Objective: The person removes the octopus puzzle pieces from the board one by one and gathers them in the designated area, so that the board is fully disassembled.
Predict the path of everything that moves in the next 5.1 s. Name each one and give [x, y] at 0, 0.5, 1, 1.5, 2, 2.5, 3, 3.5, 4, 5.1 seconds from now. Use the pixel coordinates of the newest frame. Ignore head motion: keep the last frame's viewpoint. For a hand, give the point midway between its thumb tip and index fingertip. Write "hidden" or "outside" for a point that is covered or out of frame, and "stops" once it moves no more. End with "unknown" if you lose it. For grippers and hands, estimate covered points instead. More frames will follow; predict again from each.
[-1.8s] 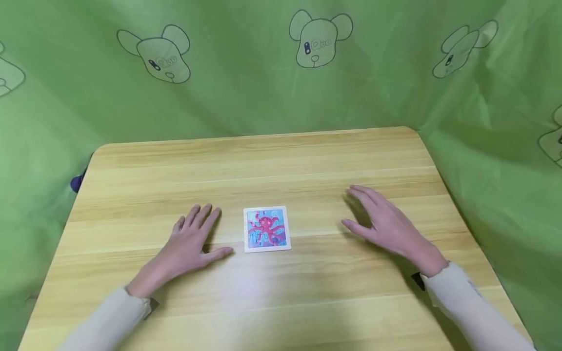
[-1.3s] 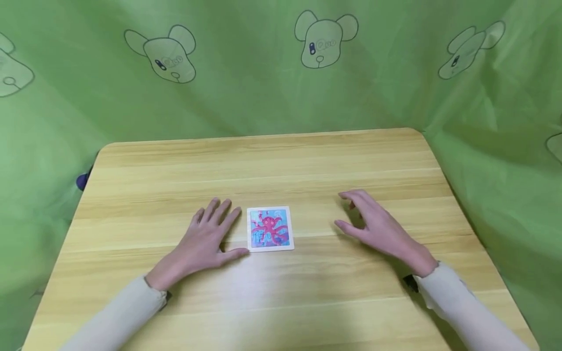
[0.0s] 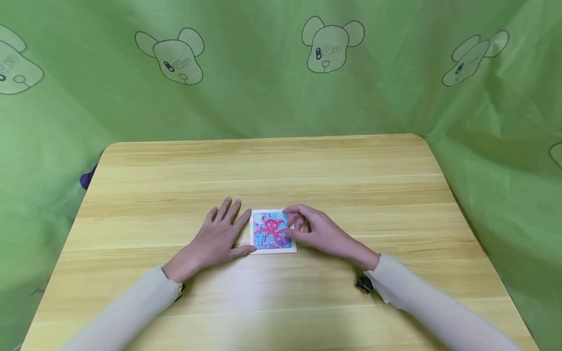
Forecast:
blue corner puzzle piece with red tab: [260, 219] [260, 219] [260, 219] [260, 219] [260, 219] [260, 217] [260, 218] [260, 219] [260, 218] [271, 220]
right hand: [298, 222] [287, 220] [280, 220] [279, 218] [278, 217] [278, 215] [278, 214] [277, 214] [279, 213] [289, 214]

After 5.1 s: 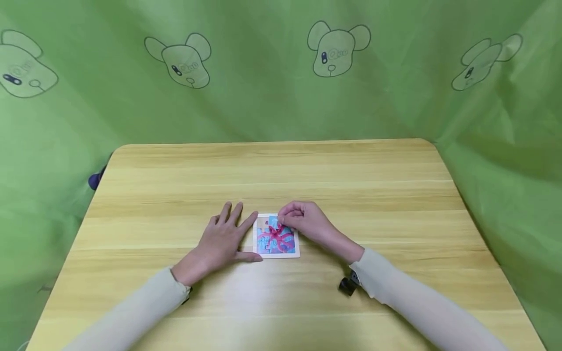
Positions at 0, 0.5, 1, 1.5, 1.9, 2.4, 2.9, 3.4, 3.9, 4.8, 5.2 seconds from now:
blue corner puzzle piece with red tab: [275, 223] [285, 225] [292, 223] [304, 223] [313, 224] [329, 224] [339, 222] [345, 219] stops
right hand: [293, 217] [303, 219] [311, 217] [321, 218] [331, 218] [346, 219] [356, 216] [361, 215] [363, 213] [354, 214] [340, 217]

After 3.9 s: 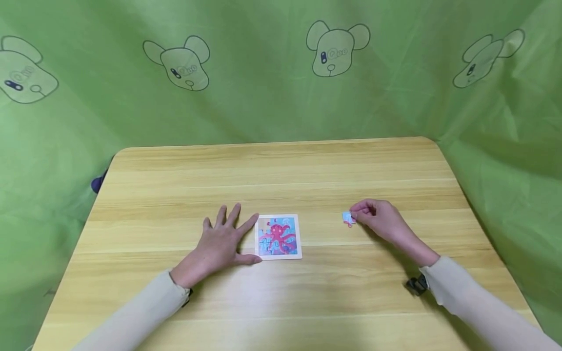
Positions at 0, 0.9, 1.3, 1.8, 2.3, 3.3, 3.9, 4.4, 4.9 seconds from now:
right hand: [365, 213] [356, 214] [342, 217] [323, 225] [302, 226] [287, 229] [287, 228] [293, 225] [294, 224]

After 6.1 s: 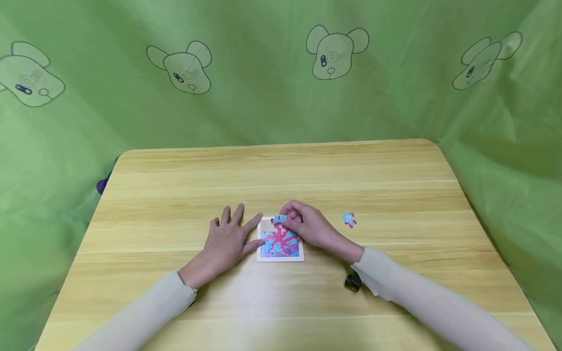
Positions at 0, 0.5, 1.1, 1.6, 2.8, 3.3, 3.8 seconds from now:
puzzle piece with octopus head: [280, 220] [286, 217] [299, 219] [310, 224] [353, 218] [369, 215] [370, 215]
right hand: [296, 218] [303, 216] [315, 219] [329, 222] [372, 213] [387, 211] [387, 211]

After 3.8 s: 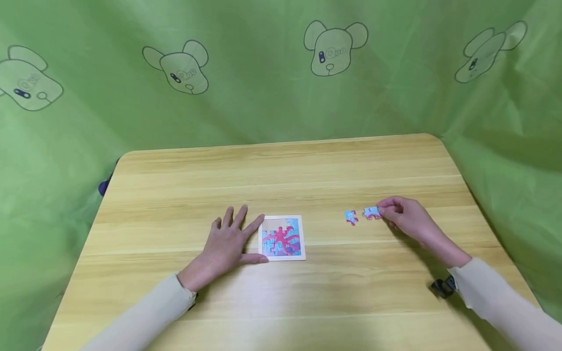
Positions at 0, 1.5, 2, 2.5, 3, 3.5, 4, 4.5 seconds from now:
right hand: [389, 208] [356, 211] [321, 228] [304, 232] [303, 232] [303, 231] [303, 231] [304, 227]

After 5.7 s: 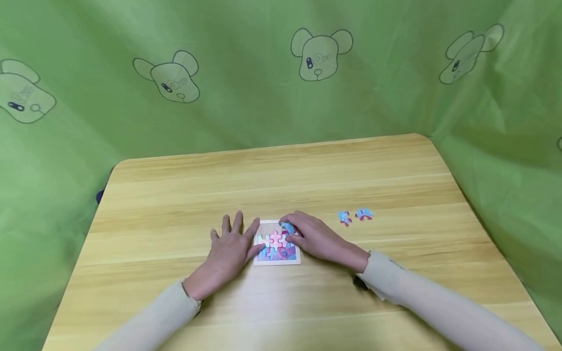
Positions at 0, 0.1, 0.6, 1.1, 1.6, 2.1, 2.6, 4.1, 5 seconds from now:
light blue corner puzzle piece: [288, 227] [288, 227] [288, 229] [293, 225] [301, 227] [309, 226] [323, 222] [380, 213] [387, 210]
right hand: [297, 228] [297, 228] [296, 228] [303, 224] [312, 225] [323, 222] [337, 219] [394, 211] [400, 209]

